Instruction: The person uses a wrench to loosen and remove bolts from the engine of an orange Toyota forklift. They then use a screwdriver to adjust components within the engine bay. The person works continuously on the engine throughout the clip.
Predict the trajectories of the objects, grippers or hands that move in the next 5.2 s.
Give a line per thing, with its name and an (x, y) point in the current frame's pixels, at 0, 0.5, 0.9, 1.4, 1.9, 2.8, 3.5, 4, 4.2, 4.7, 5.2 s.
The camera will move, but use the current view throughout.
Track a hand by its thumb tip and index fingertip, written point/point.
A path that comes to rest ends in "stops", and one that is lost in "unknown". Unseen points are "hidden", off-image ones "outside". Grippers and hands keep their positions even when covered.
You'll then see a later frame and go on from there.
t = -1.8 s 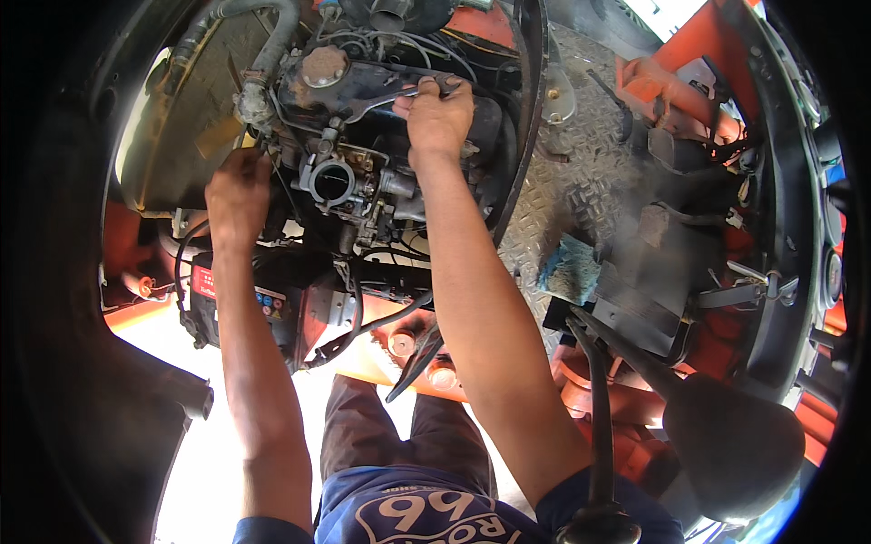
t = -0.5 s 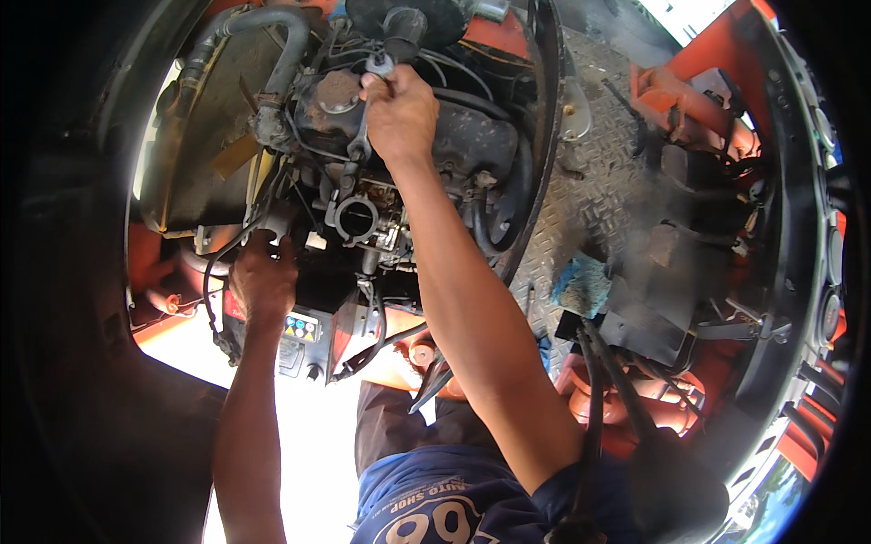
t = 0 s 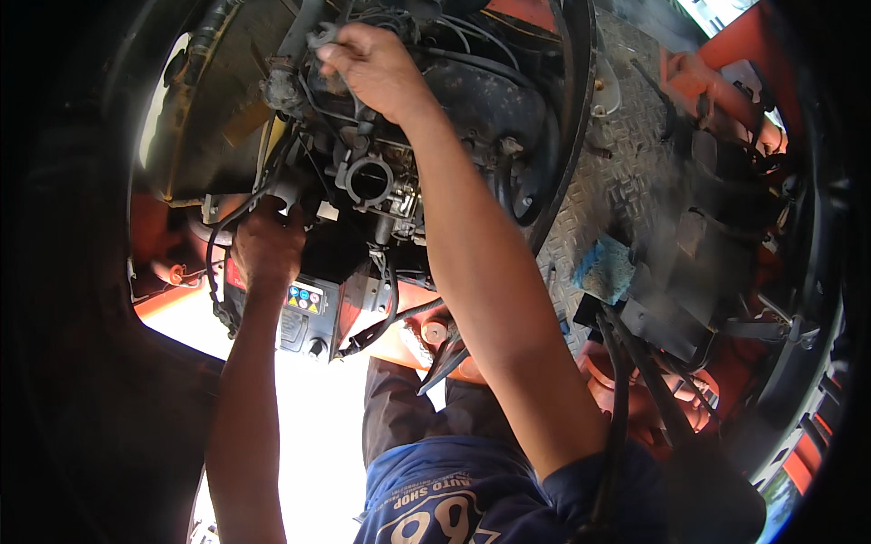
silver open-end wrench: (344, 79) (495, 105) (544, 220) (548, 211) (552, 211) (441, 86) (423, 69) (408, 71) (377, 65) (414, 71) (431, 88)
left hand: (296, 208)/(282, 210) (293, 180)/(289, 161) (372, 104)/(372, 92) (368, 111)/(368, 106) (370, 115)/(375, 109) (374, 106)/(354, 104) (372, 94)/(358, 107) (368, 95)/(361, 112) (367, 95)/(360, 105) stops
right hand: (318, 57)/(320, 60) (520, 41)/(502, 43) (543, 219)/(528, 219) (541, 222)/(524, 216) (551, 225)/(530, 215) (459, 72)/(476, 61) (440, 50)/(442, 44) (414, 50)/(422, 46) (370, 38)/(372, 36) (428, 45)/(429, 40) (449, 76)/(451, 71)

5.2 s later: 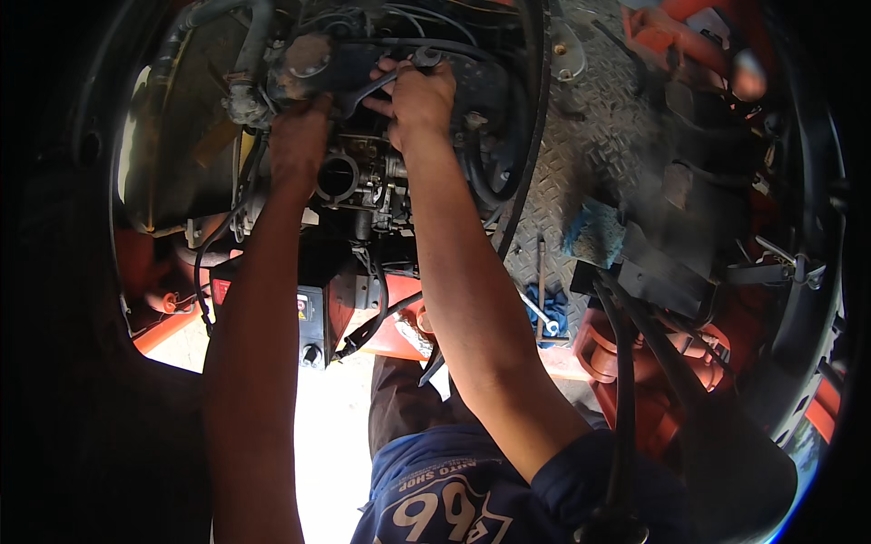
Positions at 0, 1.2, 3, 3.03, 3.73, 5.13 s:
silver open-end wrench: (388, 78) (344, 59) (372, 62) (377, 64) (371, 73) (390, 82)
right hand: (404, 63)/(406, 57) (338, 29)/(339, 30) (380, 28)/(383, 25) (390, 33)/(393, 29) (388, 48)/(388, 45) (403, 66)/(399, 63)

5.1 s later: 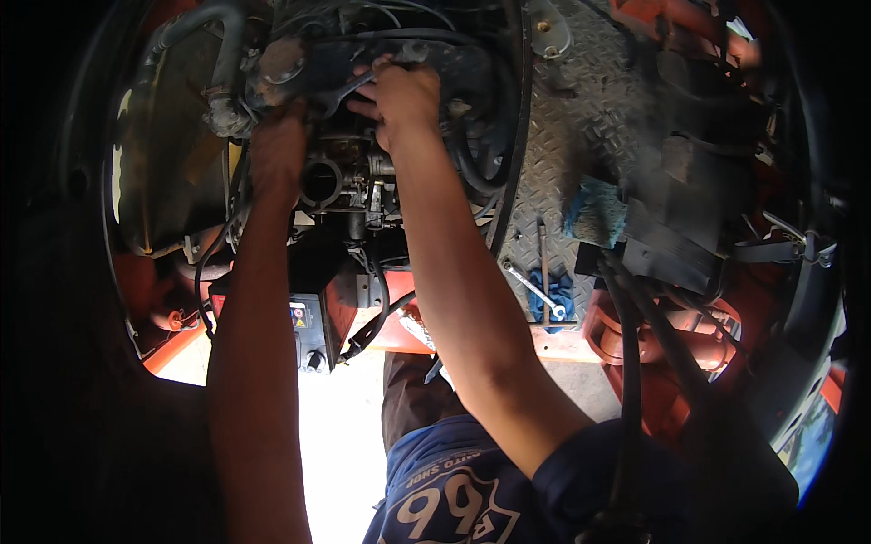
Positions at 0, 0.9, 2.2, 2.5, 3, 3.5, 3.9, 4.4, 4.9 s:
silver open-end wrench: (367, 78) (362, 91) (360, 82) (371, 76) (366, 75) (366, 69) (373, 60) (370, 62) (388, 50)
left hand: (296, 101)/(296, 107) (293, 100)/(298, 108) (301, 98)/(300, 111) (341, 103)/(315, 108) (347, 107)/(320, 103) (354, 121)/(339, 100) (344, 106)/(348, 102) (365, 112)/(344, 104) (357, 85)/(333, 87)
right hand: (380, 59)/(375, 57) (371, 72)/(383, 71) (365, 64)/(404, 55) (433, 7)/(396, 13) outside/(399, 4) outside/(392, 1) outside outside outside

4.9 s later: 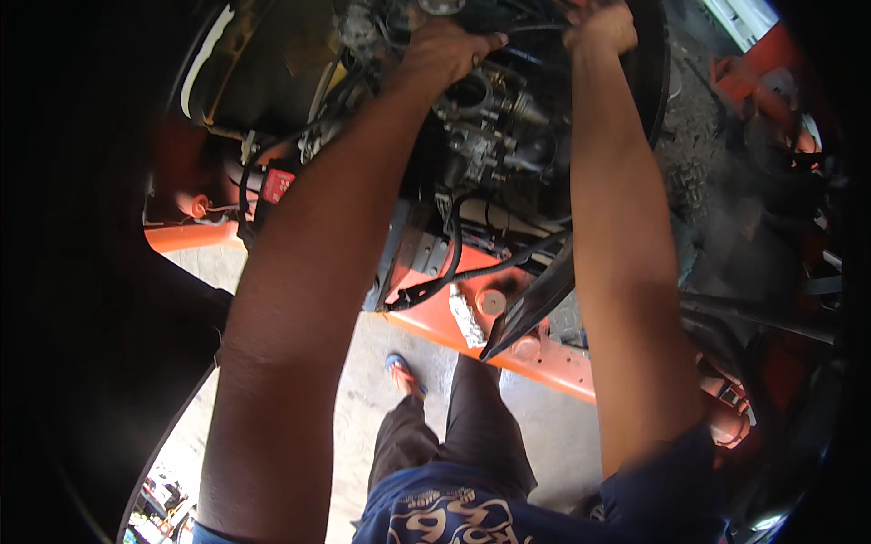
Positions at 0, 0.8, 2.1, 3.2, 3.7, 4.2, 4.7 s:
silver open-end wrench: (544, 29) (583, 356) (591, 351) stops
left hand: (508, 44)/(476, 43) (408, 401)/(399, 366) (364, 403)/(364, 395) (470, 168)/(460, 157) (472, 177)/(468, 172) (488, 178)/(482, 172) (473, 183)/(465, 178)
right hand: outside (602, 328)/(594, 324) (537, 429)/(540, 421) (556, 408)/(559, 401) (594, 403)/(594, 392) (587, 392)/(588, 382) (589, 402)/(589, 394)

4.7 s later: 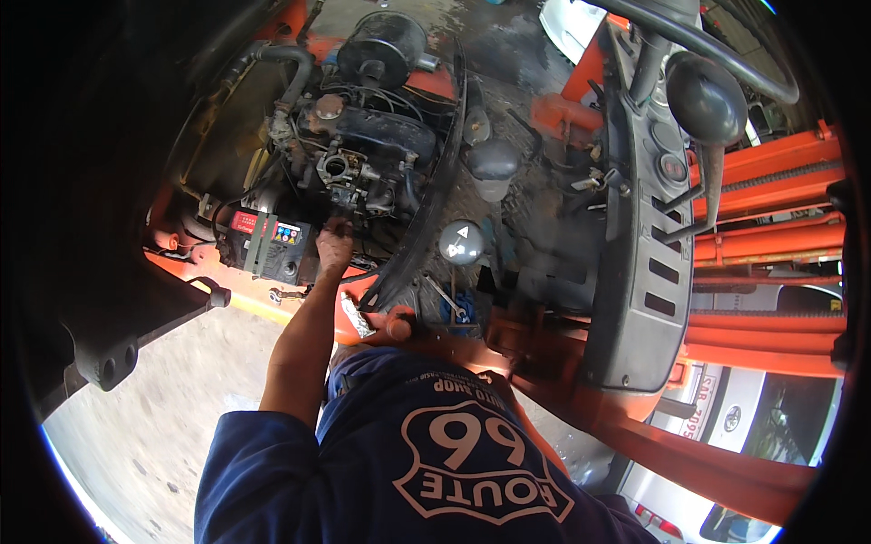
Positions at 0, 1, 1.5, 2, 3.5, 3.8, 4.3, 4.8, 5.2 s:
thin black wire with connector: (344, 234) (352, 246) (364, 235) (365, 247) (361, 232) (361, 233) (361, 231) (360, 228) (361, 222)
left hand: (348, 224)/(344, 222) (357, 241)/(355, 239) (368, 236)/(366, 232) (371, 252)/(370, 241) (362, 229)/(362, 229) (361, 228)/(363, 229) (360, 229)/(362, 227) (359, 227)/(362, 227) (364, 222)/(362, 218)
right hand: (477, 381)/(477, 376) (413, 268)/(409, 260) (364, 211)/(367, 213) stops

